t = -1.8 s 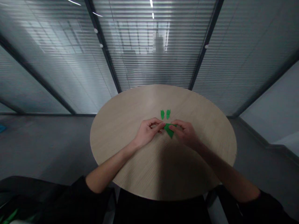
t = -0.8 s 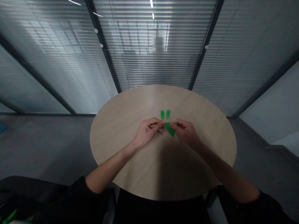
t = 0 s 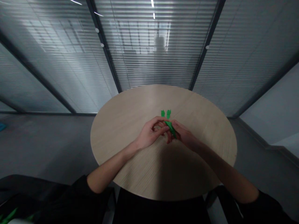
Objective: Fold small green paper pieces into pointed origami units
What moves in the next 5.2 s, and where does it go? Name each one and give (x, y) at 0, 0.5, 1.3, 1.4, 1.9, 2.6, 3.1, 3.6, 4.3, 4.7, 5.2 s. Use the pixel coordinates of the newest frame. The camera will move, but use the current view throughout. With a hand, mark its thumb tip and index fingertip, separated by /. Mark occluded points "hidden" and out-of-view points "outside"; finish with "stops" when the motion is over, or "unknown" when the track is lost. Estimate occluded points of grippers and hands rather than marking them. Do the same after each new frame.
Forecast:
left hand: (169, 127)/(169, 122) (168, 126)/(165, 122) (167, 126)/(166, 118) (167, 126)/(166, 118) (167, 130)/(167, 119) (165, 124)/(166, 123) (165, 128)/(167, 127) (166, 128)/(166, 126) (166, 129)/(165, 127) (168, 131)/(166, 129) (169, 133)/(165, 123)
right hand: (171, 121)/(168, 129) (167, 130)/(162, 126) (171, 124)/(163, 127) (171, 123)/(164, 127) (172, 122)/(163, 127) (173, 120)/(164, 126) (172, 129)/(168, 120) (171, 126)/(171, 125) (170, 125)/(170, 122) (172, 124)/(171, 123) (172, 125)/(170, 126)

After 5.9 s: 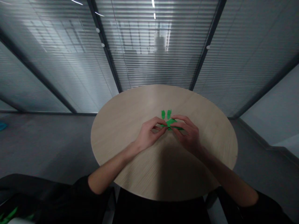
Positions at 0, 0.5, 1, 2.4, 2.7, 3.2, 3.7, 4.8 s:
green folded origami paper: (171, 124) (171, 124) (173, 124) (176, 126) stops

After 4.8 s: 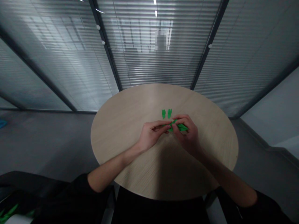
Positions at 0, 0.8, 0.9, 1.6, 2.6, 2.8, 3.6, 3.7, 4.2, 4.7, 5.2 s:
green folded origami paper: (178, 126) (177, 126) (177, 126) (177, 126) (178, 126) (178, 126) (178, 126) (178, 126) (177, 126) (175, 127) (171, 124)
left hand: (171, 127)/(172, 123) (171, 128)/(172, 122) (171, 128)/(172, 122) (171, 128)/(172, 123) (171, 127)/(172, 123) (171, 128)/(172, 124) (170, 125)/(173, 123) (170, 125)/(173, 122) (165, 121)/(172, 119) (171, 128)/(170, 123) (168, 126)/(168, 122)
right hand: (173, 125)/(175, 127) (174, 124)/(175, 126) (174, 124)/(175, 126) (174, 124)/(175, 127) (174, 124)/(175, 126) (174, 124)/(175, 127) (174, 124)/(174, 122) (175, 124)/(175, 122) (176, 123)/(176, 121) (173, 127)/(173, 123) (171, 126)/(171, 126)

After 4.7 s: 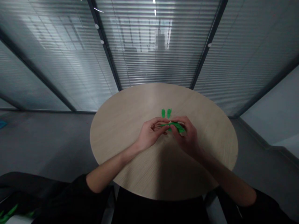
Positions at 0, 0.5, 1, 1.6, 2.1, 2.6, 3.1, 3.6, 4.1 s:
green folded origami paper: (175, 126) (170, 124) (170, 123) stops
right hand: (172, 126)/(173, 123) (171, 126)/(171, 126) (171, 126)/(171, 126) (170, 127)/(168, 126) stops

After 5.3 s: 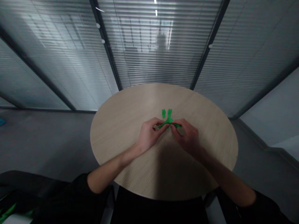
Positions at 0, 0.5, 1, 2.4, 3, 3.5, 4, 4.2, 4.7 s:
green folded origami paper: (170, 123) (171, 122) (172, 120) (161, 126) (159, 126) stops

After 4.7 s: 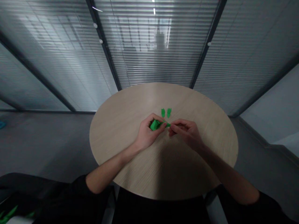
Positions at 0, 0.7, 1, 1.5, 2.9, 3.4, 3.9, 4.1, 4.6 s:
green folded origami paper: (157, 125) (158, 126) (158, 125) (159, 127) (161, 128) (161, 127) stops
left hand: (166, 124)/(163, 125) (167, 125)/(164, 126) (166, 124)/(163, 125) (167, 127)/(165, 126) (166, 131)/(165, 124) (168, 132)/(166, 124) stops

